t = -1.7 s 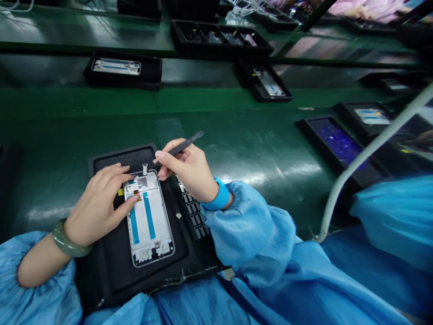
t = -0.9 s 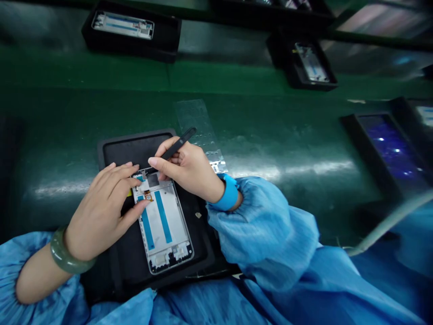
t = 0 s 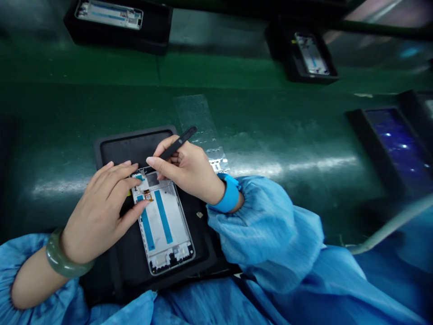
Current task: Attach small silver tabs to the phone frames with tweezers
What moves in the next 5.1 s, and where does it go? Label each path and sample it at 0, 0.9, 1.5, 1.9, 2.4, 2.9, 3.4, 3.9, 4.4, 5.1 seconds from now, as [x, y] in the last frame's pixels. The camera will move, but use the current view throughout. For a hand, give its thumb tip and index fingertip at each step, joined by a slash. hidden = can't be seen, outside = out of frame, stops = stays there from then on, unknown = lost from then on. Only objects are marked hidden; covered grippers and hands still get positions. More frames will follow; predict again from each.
black tweezers: [173, 147] [180, 145] [176, 147] [169, 153] [167, 157] [169, 154] [167, 155] [166, 157] [164, 151] [169, 157]
left hand: [144, 201]/[141, 183] [143, 199]/[147, 179] [144, 200]/[147, 176] stops
right hand: [147, 164]/[157, 158] [151, 157]/[161, 152] [149, 155]/[150, 152] [148, 159]/[148, 156] [149, 162]/[146, 159] [149, 160]/[148, 158] [147, 160]/[146, 158] [145, 162]/[145, 160] [143, 159]/[143, 159] [151, 159]/[149, 159]

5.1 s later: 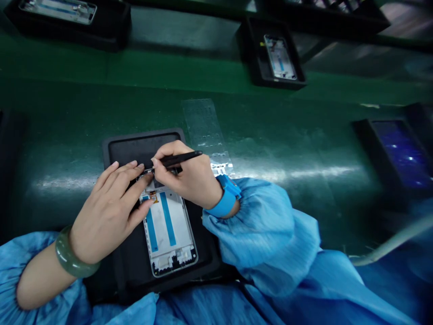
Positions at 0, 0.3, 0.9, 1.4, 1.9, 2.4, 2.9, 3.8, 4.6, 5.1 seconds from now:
black tweezers: [176, 160] [174, 160] [183, 152] [176, 156] [170, 161] [272, 122] [276, 148] [232, 156] [336, 138] [325, 137]
black tray with phone frame: [160, 213] [160, 213] [160, 213] [160, 213] [160, 213] [159, 221] [115, 99] [189, 34] stops
black tray with phone frame: [275, 56] [275, 56] [275, 56] [275, 56] [275, 56] [275, 56] [275, 56] [275, 56] [275, 56] [296, 46]
small silver tab: hidden hidden hidden hidden hidden hidden hidden [205, 176] [271, 140] [266, 141]
left hand: [150, 201]/[152, 176] [149, 200]/[152, 176] [150, 199]/[152, 175] [150, 199]/[152, 176] [149, 198]/[153, 177] [200, 211]/[175, 193] [142, 118]/[135, 112] [195, 184]/[194, 156] [215, 87]/[219, 67] [200, 78]/[203, 71]
right hand: [157, 161]/[156, 161] [156, 161]/[155, 161] [158, 158]/[157, 158] [155, 160]/[153, 157] [154, 163]/[150, 162] [240, 116]/[240, 116] [253, 145]/[252, 142] [215, 156]/[215, 156] [317, 125]/[308, 128] [309, 125]/[300, 128]

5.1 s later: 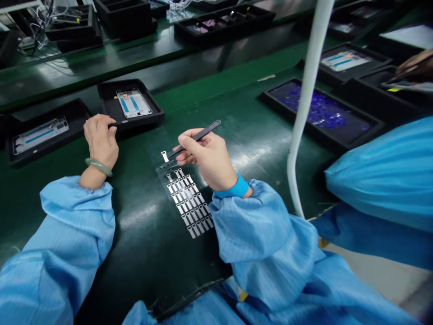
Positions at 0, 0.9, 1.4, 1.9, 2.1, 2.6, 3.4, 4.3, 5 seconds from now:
black tweezers: [196, 138] [134, 185] [116, 197] [118, 199] [119, 199] [119, 200] [117, 201] [107, 191] [105, 197]
black tray with phone frame: [131, 104] [113, 254] stops
small silver tab: [164, 156] [103, 211] [88, 222] [89, 221] [90, 221] [90, 221] hidden hidden hidden
left hand: [114, 129]/[116, 123] outside/[89, 321] [94, 236]/[95, 225] [95, 236]/[95, 226] [94, 236]/[95, 226] [95, 236]/[96, 226] [94, 236]/[101, 219] stops
right hand: [179, 136]/[181, 138] [117, 192]/[126, 188] [92, 209]/[108, 201] [95, 212]/[107, 205] [95, 212]/[107, 206] [96, 210]/[108, 205] [96, 210]/[107, 206] [90, 202]/[93, 198] [91, 206]/[90, 203]

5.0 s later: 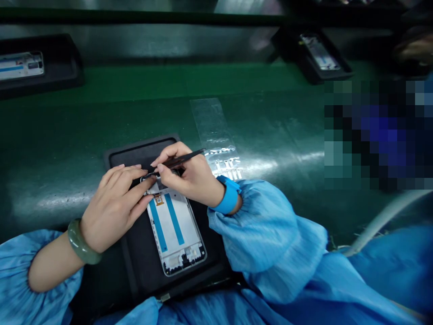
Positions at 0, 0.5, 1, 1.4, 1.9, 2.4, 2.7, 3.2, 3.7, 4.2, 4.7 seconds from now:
black tweezers: [177, 162] [176, 163] [178, 166] [177, 167] [175, 162] [175, 163] [176, 163] [175, 162] [175, 163] [175, 156] [294, 129]
left hand: [148, 196]/[155, 179] [148, 197]/[154, 180] [150, 199]/[154, 180] [151, 198]/[154, 179] [152, 201]/[155, 180] [152, 201]/[154, 180] [153, 201]/[154, 180] [152, 200]/[155, 180] [153, 201]/[155, 179] [151, 199]/[155, 179] [219, 227]/[190, 206]
right hand: [159, 167]/[159, 164] [158, 168]/[157, 166] [161, 170]/[159, 168] [161, 169]/[157, 168] [161, 165]/[160, 164] [160, 166]/[158, 164] [161, 165]/[160, 164] [157, 166]/[157, 164] [158, 167]/[157, 166] [156, 161]/[158, 159] [262, 120]/[262, 122]

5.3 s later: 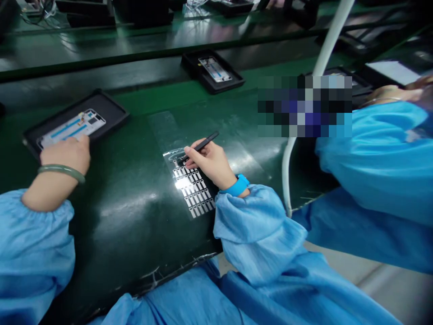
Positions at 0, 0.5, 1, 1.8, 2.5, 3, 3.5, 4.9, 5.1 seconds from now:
black tweezers: [199, 147] [198, 148] [198, 147] [252, 96] [194, 115] [146, 130] [137, 286] [132, 166] [133, 169]
black tray with phone frame: [76, 125] [66, 112] stops
black tray with phone frame: [213, 70] [213, 70] [213, 70] [213, 70] [191, 66] [132, 103] [121, 215] [141, 226] [141, 226]
small silver tab: hidden hidden [177, 164] [229, 105] hidden hidden hidden [106, 189] [107, 190]
left hand: [92, 147]/[89, 148] [166, 179]/[171, 162] [171, 185]/[179, 170] [105, 127]/[100, 126] [98, 131]/[90, 123] [95, 131]/[89, 122] [103, 165]/[103, 151] [107, 206]/[111, 196] [108, 207]/[113, 197]
right hand: [185, 148]/[191, 150] [183, 151]/[189, 152] [182, 148]/[189, 150] [251, 87]/[240, 91] [202, 89]/[203, 83] [152, 126]/[153, 125] [130, 268]/[128, 255] [112, 173]/[124, 171] [113, 176]/[125, 174]

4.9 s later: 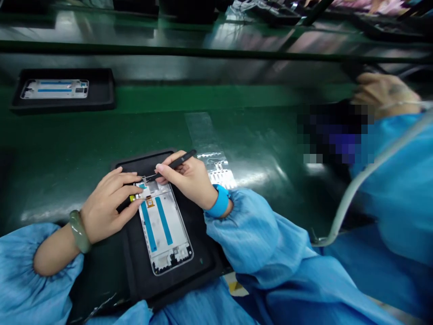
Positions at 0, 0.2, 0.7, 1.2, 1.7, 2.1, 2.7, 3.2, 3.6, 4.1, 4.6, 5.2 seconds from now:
black tweezers: [176, 163] [176, 167] [175, 168] [174, 168] [174, 168] [174, 169] [176, 151] [170, 161] [168, 164] [168, 166] [168, 165] [164, 168]
right hand: [156, 168]/[164, 167] [155, 171]/[164, 170] [156, 170]/[164, 171] [155, 172]/[163, 172] [155, 171]/[163, 171] [155, 171]/[162, 172] [154, 156]/[163, 152] [154, 166]/[159, 163] [153, 168]/[154, 165] [153, 170]/[154, 168] [151, 170]/[153, 167] [149, 172]/[149, 171]

